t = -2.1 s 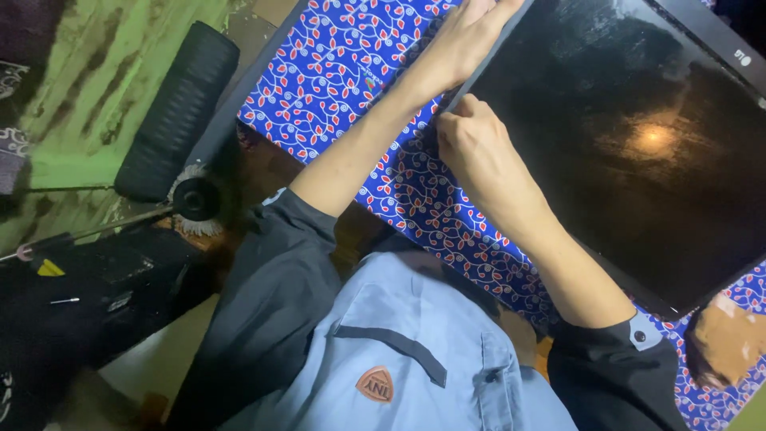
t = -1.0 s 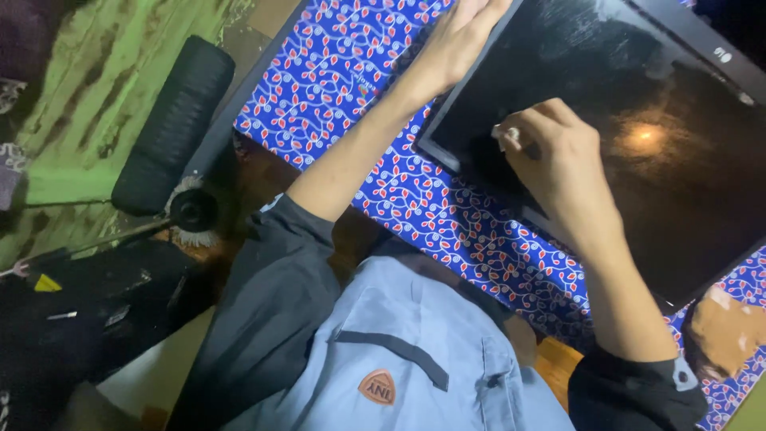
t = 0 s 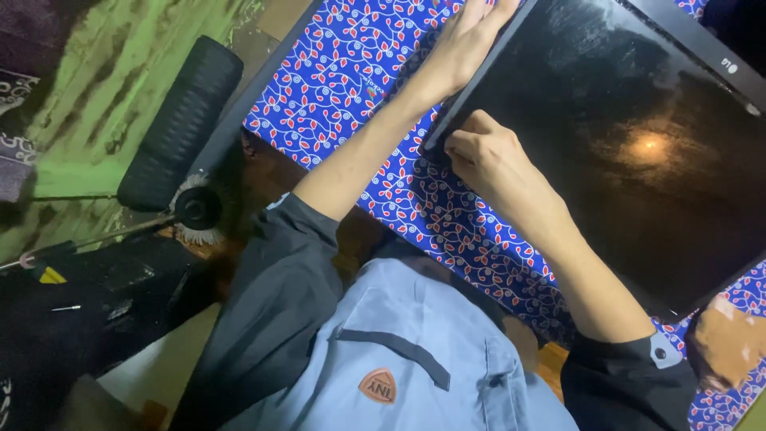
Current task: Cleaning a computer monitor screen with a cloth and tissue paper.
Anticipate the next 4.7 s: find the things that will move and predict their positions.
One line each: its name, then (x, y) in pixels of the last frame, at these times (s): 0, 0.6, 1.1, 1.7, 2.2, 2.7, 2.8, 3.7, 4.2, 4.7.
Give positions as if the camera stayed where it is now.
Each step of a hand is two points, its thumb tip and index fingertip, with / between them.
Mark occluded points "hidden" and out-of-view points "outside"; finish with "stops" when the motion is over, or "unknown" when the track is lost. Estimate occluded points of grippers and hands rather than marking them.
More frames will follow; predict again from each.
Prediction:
crumpled white tissue: hidden hidden hidden (542, 54) hidden hidden hidden (542, 154) (570, 206) (508, 130)
left hand: (504, 10)/(503, 9) (499, 12)/outside (496, 10)/outside (487, 4)/(508, 20) (484, 4)/(504, 14) (481, 9)/(498, 18) (478, 8)/(498, 22) (476, 12)/(505, 33) (481, 17)/(497, 15) (485, 18)/(491, 50)
right hand: (456, 162)/(444, 144) (478, 176)/(472, 162) (457, 160)/(448, 146) (546, 45)/(545, 38) (460, 156)/(448, 138) (450, 158)/(439, 139) (466, 169)/(455, 150) (544, 178)/(544, 155) (564, 216)/(571, 201) (527, 143)/(518, 122)

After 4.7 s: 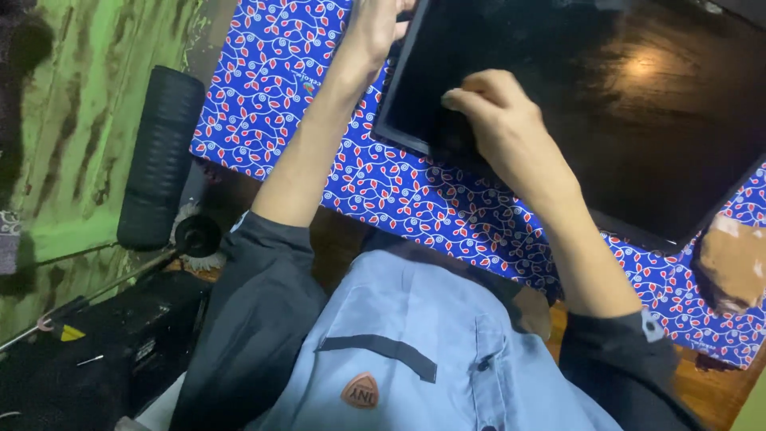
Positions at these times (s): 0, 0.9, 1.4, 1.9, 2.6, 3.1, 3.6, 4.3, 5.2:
crumpled white tissue: (450, 101) (644, 165) hidden hidden hidden hidden hidden hidden hidden
tan cloth with pale patches: (733, 263) (733, 263) (733, 263) (733, 263) (733, 263) (733, 263) (749, 258) (618, 193) (626, 151)
left hand: outside/(421, 12) outside outside outside (707, 189)/outside (754, 172)/outside (633, 123)/(652, 98) (655, 155)/(643, 156) (719, 104)/(694, 110)
right hand: (473, 109)/(457, 90) (686, 165)/(677, 143) unknown

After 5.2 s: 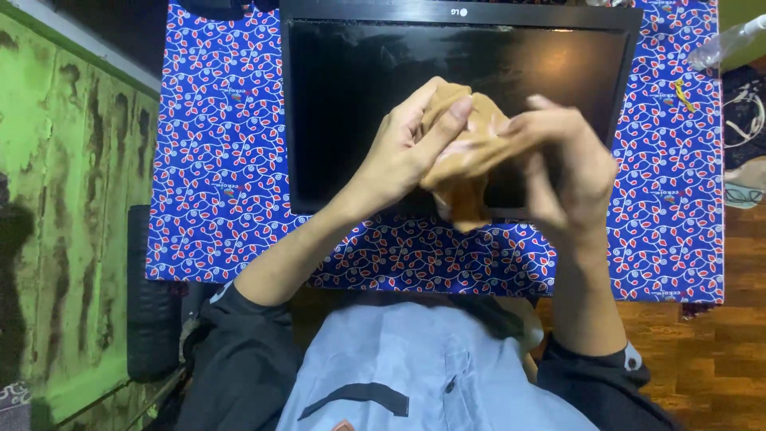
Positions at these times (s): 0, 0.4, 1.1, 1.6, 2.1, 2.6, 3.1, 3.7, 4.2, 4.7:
tan cloth with pale patches: (472, 150) (527, 145) (523, 152) (540, 121) (525, 103) (422, 126) (448, 96) (593, 86) (503, 168) (519, 162)
left hand: (466, 109)/(471, 113) (496, 185)/(495, 141) (510, 203)/(521, 163) (482, 161)/(471, 109) (279, 32)/(280, 8) (278, 45)/(289, 22) (276, 49)/(282, 26) (279, 45)/(288, 21) (483, 183)/(474, 136) (492, 176)/(483, 154)
right hand: (520, 152)/(529, 126) (582, 86)/(559, 92) (551, 128)/(592, 113) (551, 101)/(562, 81) (525, 134)/(531, 79) (444, 151)/(425, 107) (473, 143)/(447, 101) (612, 91)/(619, 45) (557, 143)/(527, 112) (544, 144)/(599, 112)

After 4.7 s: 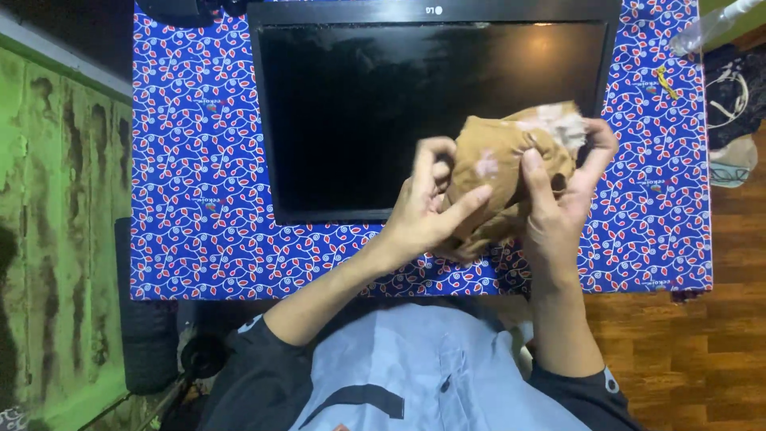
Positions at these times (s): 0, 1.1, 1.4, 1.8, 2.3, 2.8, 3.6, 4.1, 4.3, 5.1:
tan cloth with pale patches: (509, 174) (497, 196) (501, 202) (474, 179) (509, 138) (576, 114) (429, 82) (395, 82) (450, 56) (320, 120)
left hand: (482, 188)/(472, 165) (488, 227)/(489, 174) (480, 196)/(466, 136) (461, 216)/(477, 147) (475, 169)/(461, 143) (386, 116)/(376, 97) (262, 60)/(266, 33) (258, 66)/(258, 37) (253, 67)/(257, 39) (248, 66)/(257, 39)
right hand: (532, 154)/(586, 120) (501, 206)/(524, 176) (523, 144)/(547, 124) (488, 226)/(503, 153) (494, 151)/(507, 114) (578, 96)/(586, 79) (448, 103)/(435, 91) (421, 101)/(404, 77) (454, 82)/(430, 64) (341, 127)/(322, 120)

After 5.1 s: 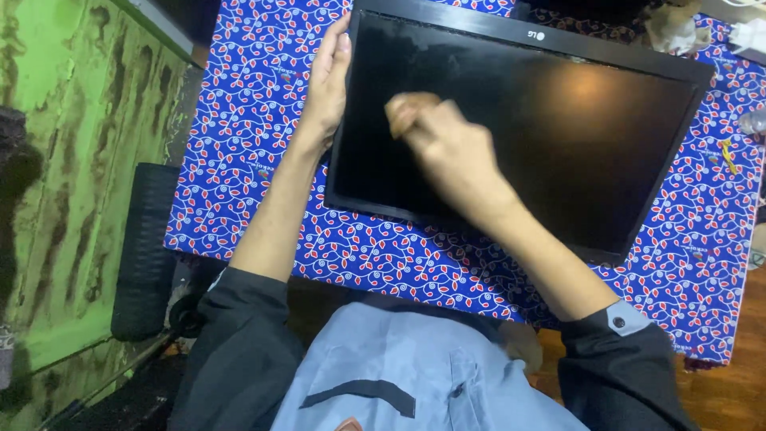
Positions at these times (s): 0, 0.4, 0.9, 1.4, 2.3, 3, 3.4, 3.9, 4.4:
tan cloth with pale patches: (409, 113) (388, 76) (367, 22) (419, 13) (425, 89) (551, 108) (594, 116) (704, 131) (647, 191)
left hand: (344, 41)/(356, 16) (342, 41)/(356, 17) (333, 41)/(354, 17) (336, 34)/(360, 8) (403, 80)/(392, 18) (540, 144)/(560, 99) (566, 127)/(602, 99) (679, 144)/(707, 122) (634, 192)/(654, 183)
right hand: (428, 124)/(412, 113) (399, 105)/(388, 89) (379, 63)/(366, 25) (435, 27)/(414, 15) (450, 107)/(447, 87) (684, 114)/(702, 92) (744, 130)/(714, 101) outside/(721, 95) outside/(722, 97)

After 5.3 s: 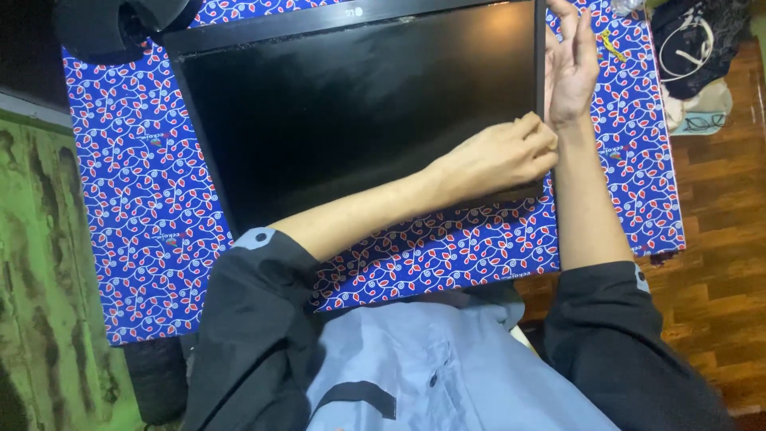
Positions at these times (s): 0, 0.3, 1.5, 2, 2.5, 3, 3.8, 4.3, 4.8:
tan cloth with pale patches: (536, 141) (505, 162) (523, 162) (455, 181) (396, 175) (361, 195) (326, 135) (351, 129) (358, 160)
left hand: (529, 165)/(539, 150) (493, 195)/(505, 183) (512, 187)/(522, 175) (437, 210)/(445, 196) (380, 192)/(392, 181) (349, 219)/(361, 207) (323, 151)/(305, 108) (331, 142)/(336, 98) (355, 168)/(361, 148)
right hand: (592, 17)/outside (597, 17)/outside (584, 18)/(542, 4) (584, 14)/outside (575, 19)/outside (569, 26)/outside (348, 163)/(330, 98) (370, 146)/(357, 103) (396, 116)/(384, 99)

